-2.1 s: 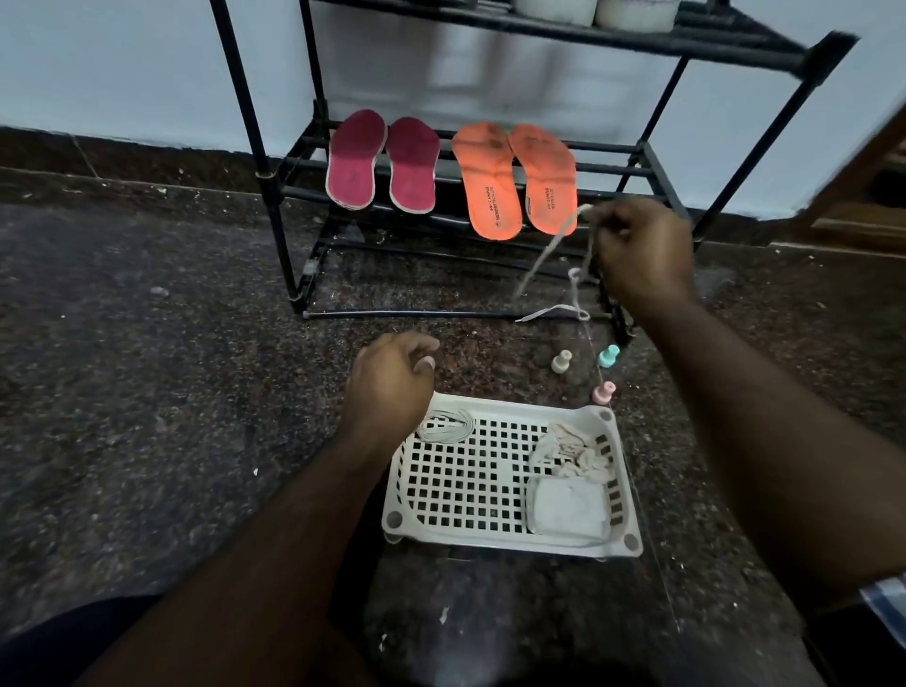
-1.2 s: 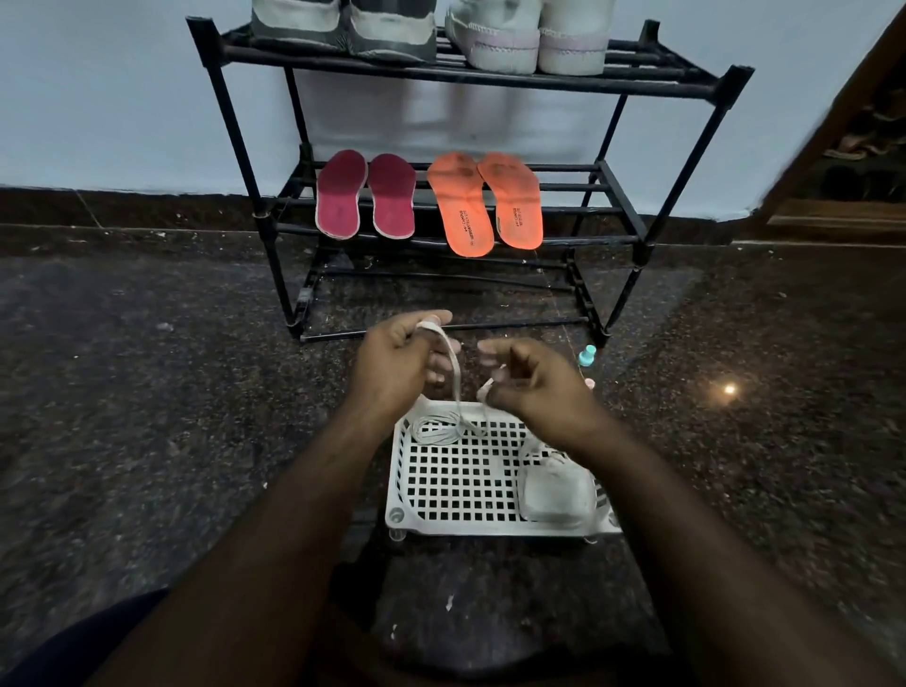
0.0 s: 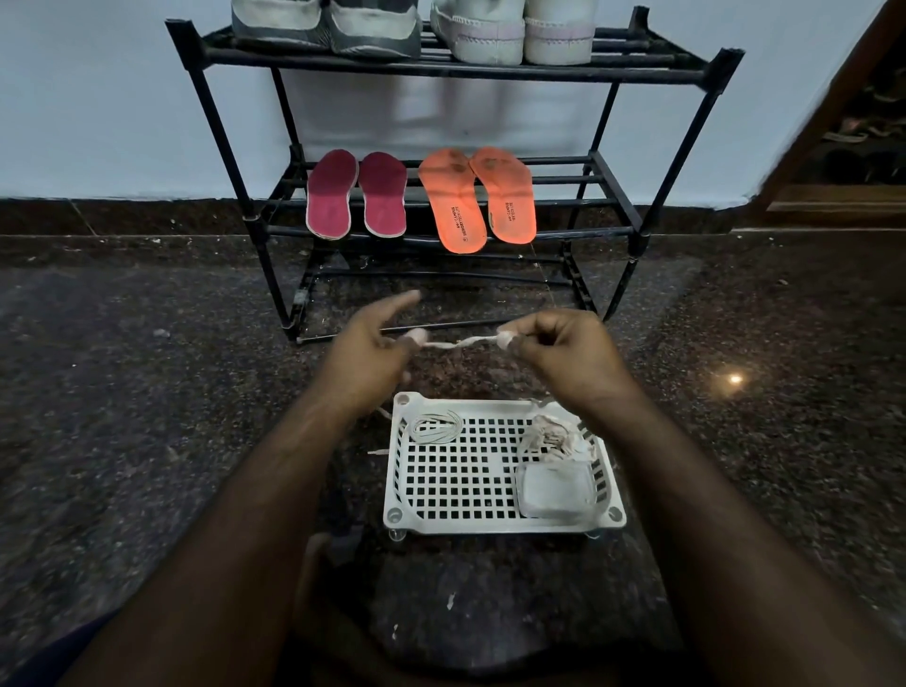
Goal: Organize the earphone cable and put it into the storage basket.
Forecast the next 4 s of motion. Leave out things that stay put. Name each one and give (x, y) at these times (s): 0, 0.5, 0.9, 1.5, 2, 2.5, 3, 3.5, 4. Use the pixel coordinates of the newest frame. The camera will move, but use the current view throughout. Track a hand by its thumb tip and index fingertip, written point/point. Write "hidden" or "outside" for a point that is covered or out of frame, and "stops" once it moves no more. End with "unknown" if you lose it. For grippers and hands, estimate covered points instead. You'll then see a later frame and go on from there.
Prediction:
white flat cable: (462, 341) (447, 346) (463, 352) (476, 357) (496, 314) (478, 376) (475, 351) (470, 378) (501, 331)
left hand: (420, 329)/(423, 291) (383, 306)/(389, 291) (430, 333)/(430, 346) (466, 355)/(475, 358) (469, 366)/(482, 377) (477, 372)/(475, 376) (455, 366)/(476, 366) (460, 358)/(465, 367) (488, 379)/(489, 390)
right hand: (501, 338)/(501, 339) (505, 355)/(500, 348) (495, 367)/(492, 364) (476, 353)/(472, 368) (486, 314)/(469, 308) (480, 372)/(465, 383) (477, 335)/(451, 325) (474, 372)/(455, 384) (507, 315)/(491, 291)

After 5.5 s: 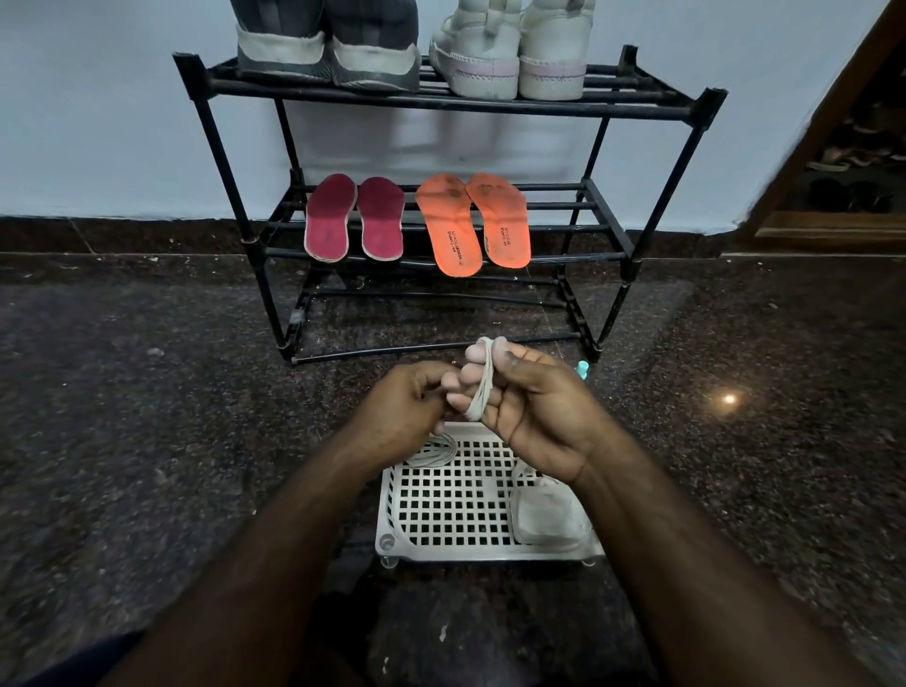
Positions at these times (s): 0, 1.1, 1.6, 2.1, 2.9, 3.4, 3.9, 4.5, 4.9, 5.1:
white flat cable: (483, 378) (486, 383) (488, 383) (479, 385) (477, 395) (480, 392) (476, 391) (458, 421) (443, 479) (441, 498)
left hand: (455, 388)/(478, 392) (466, 371)/(480, 381) (459, 372)/(477, 377) (450, 365)/(462, 376) (450, 369)/(470, 375) (460, 384)/(482, 385) (448, 391)/(463, 377) (440, 413)/(447, 403) (422, 475)/(436, 471) (426, 489)/(433, 490)
right hand: (487, 349)/(461, 360) (500, 329)/(473, 371) (493, 327)/(477, 363) (488, 343)/(473, 364) (490, 376)/(486, 365) (492, 372)/(488, 362) (491, 379)/(486, 367) (477, 421)/(471, 406) (465, 481)/(460, 472) (454, 487)/(452, 482)

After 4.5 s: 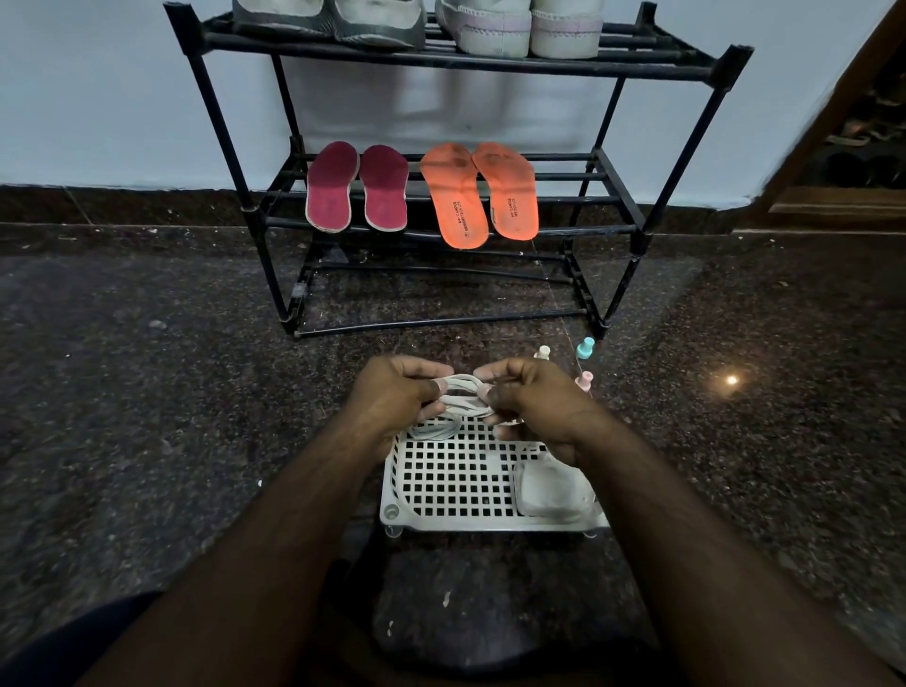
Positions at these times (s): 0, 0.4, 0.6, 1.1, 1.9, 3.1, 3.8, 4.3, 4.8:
white flat cable: (463, 395) (447, 453) (444, 472) (438, 487) (431, 500) stops
left hand: (444, 387)/(451, 377) (426, 449)/(439, 445) (430, 463)/(436, 463) (418, 459)/(415, 447) (421, 458)/(421, 443) (410, 477)/(408, 448) (422, 461)/(413, 452) (397, 434)/(408, 434) (438, 421)/(439, 425)
right hand: (482, 395)/(475, 381) (468, 455)/(464, 447) (457, 461)/(456, 456) (460, 470)/(458, 461) (448, 469)/(449, 466) (449, 491)/(449, 470) (455, 470)/(454, 465) (582, 417)/(584, 394) (592, 390)/(594, 382)

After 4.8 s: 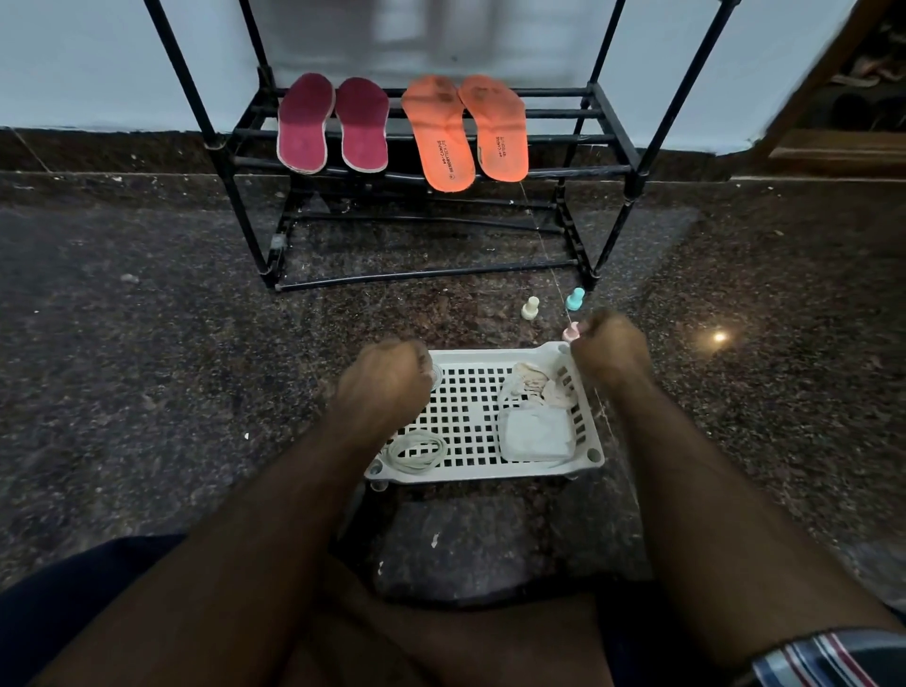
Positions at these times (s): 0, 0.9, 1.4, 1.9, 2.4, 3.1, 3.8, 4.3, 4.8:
small pink peg: (572, 333) hidden hidden hidden (485, 320) (498, 331) (471, 371) stops
small teal peg: (575, 299) (575, 299) (545, 303) (510, 309) (466, 315) (427, 321) (441, 339) (443, 341) (448, 344)
small cream peg: (531, 307) (531, 307) (531, 307) (526, 306) (456, 297) (414, 303) (430, 320) (433, 321) (438, 321)
crumpled white cloth: (537, 385) (537, 385) (537, 385) (537, 385) (537, 385) (537, 385) (538, 386) (528, 368) (530, 415)
left hand: (425, 370)/(426, 373) (440, 343)/(446, 347) (438, 341)/(444, 348) (437, 341)/(443, 347) (445, 313)/(447, 306) (420, 310)/(420, 298) (434, 326)/(437, 316) (436, 326)/(438, 317) (441, 330)/(443, 317)
right hand: (581, 337)/(583, 329) (591, 294)/(589, 295) (556, 311)/(564, 311) (526, 307)/(532, 306) (466, 304)/(461, 293) (495, 331)/(495, 316) (539, 364)/(549, 352) (534, 364)/(527, 349) (543, 409)/(528, 394)

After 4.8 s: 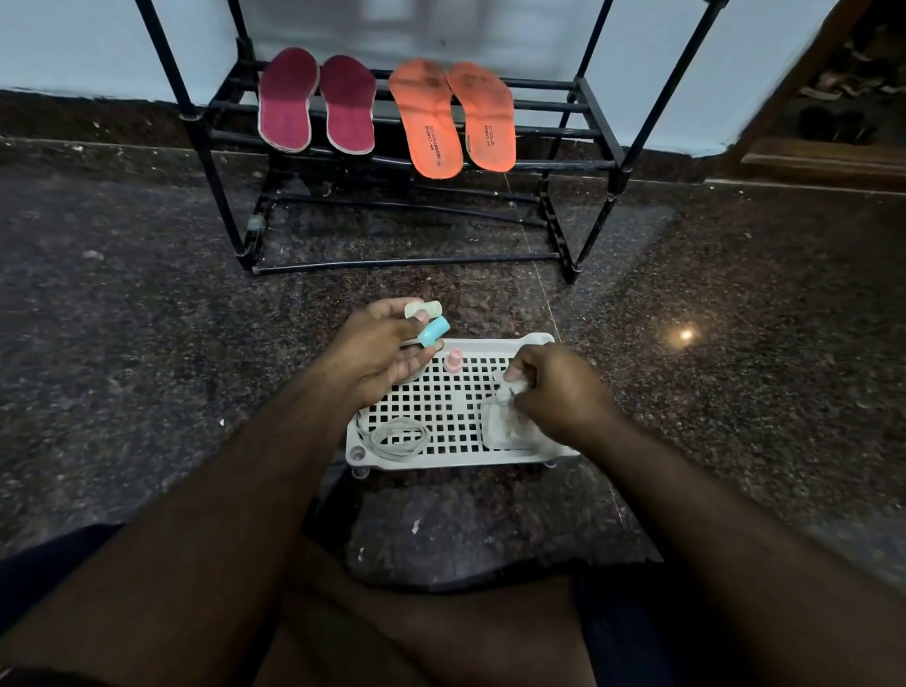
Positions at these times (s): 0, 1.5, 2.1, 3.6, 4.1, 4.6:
white flat cable: (398, 438) (398, 438) (398, 438) (398, 438) (407, 376) (415, 326)
white plastic basket: (463, 402) (463, 402) (463, 402) (463, 402) (465, 346) (467, 300)
small pink peg: (454, 361) (454, 361) (454, 361) (454, 361) (457, 306) (459, 260)
small teal peg: (433, 331) (487, 351) (483, 358) (483, 358) (483, 301) (483, 254)
small cream peg: (423, 309) (436, 325) (453, 338) (506, 356) (503, 305) (501, 263)
crumpled white cloth: (512, 404) (515, 421) (515, 421) (515, 421) (511, 360) (508, 312)
left hand: (426, 317)/(428, 305) (434, 332)/(442, 323) (449, 340)/(460, 341) (374, 344)/(383, 341) unknown
right hand: (525, 398)/(511, 383) (498, 352)/(487, 344) (466, 344)/(454, 321) (574, 371)/(576, 373) unknown

